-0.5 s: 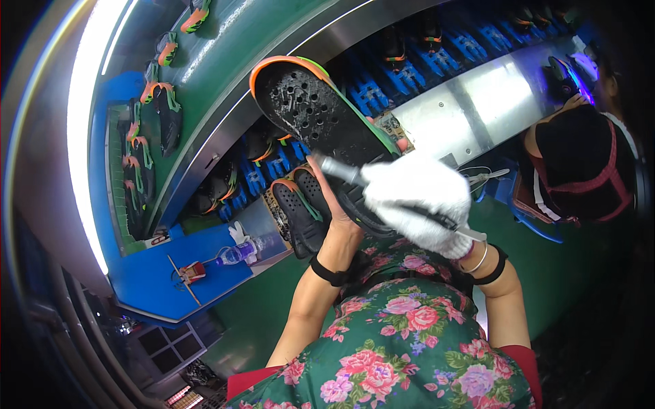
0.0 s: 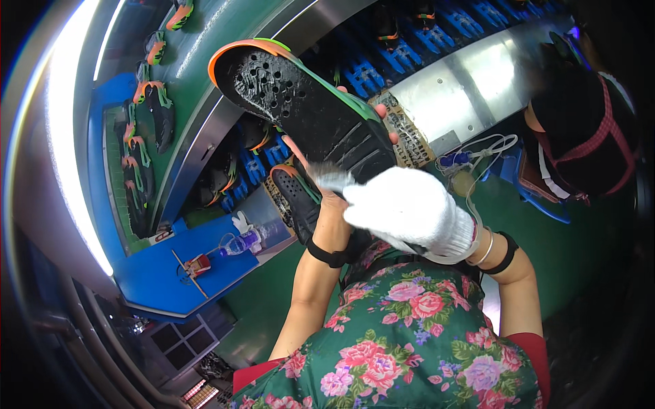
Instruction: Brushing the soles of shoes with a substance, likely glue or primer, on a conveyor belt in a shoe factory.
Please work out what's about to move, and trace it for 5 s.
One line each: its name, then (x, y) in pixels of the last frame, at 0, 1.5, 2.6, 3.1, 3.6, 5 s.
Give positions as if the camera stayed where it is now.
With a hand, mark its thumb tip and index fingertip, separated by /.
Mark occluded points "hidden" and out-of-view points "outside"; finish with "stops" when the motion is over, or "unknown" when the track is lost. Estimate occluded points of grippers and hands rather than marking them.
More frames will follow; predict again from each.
black shoe sole with orange and green trim: (307, 118) (357, 126) (302, 146) hidden hidden hidden
glue brush with black handle: (350, 188) (381, 236) (406, 145) (410, 156) (432, 156) (383, 131)
black shoe sole with orange and green trim: hidden hidden hidden hidden outside (370, 163)
left hand: (278, 134)/(338, 88) (295, 131)/(370, 106) (257, 180)/(321, 135) (179, 118)/(195, 78) outside (314, 156)/(387, 141)
right hand: (368, 224)/(355, 207) (400, 252)/(394, 246) (416, 161)/(414, 144) (414, 160)/(410, 146) (435, 162)/(433, 151) (390, 142)/(378, 126)

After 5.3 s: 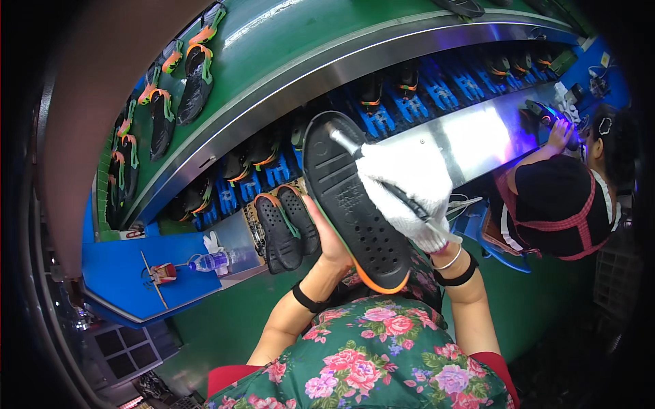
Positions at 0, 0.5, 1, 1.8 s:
glue brush with black handle: (366, 162) (362, 179) (339, 222) (360, 213)
black shoe sole with orange and green trim: (353, 204) (356, 212) (340, 197) (331, 199)
left hand: (298, 199)/(348, 175) (310, 207)/(357, 186) (314, 202)/(353, 184) (291, 198)/(344, 182)
right hand: (376, 194)/(369, 167) (370, 223)/(361, 200) (360, 242)/(350, 228) (366, 245)/(360, 236)

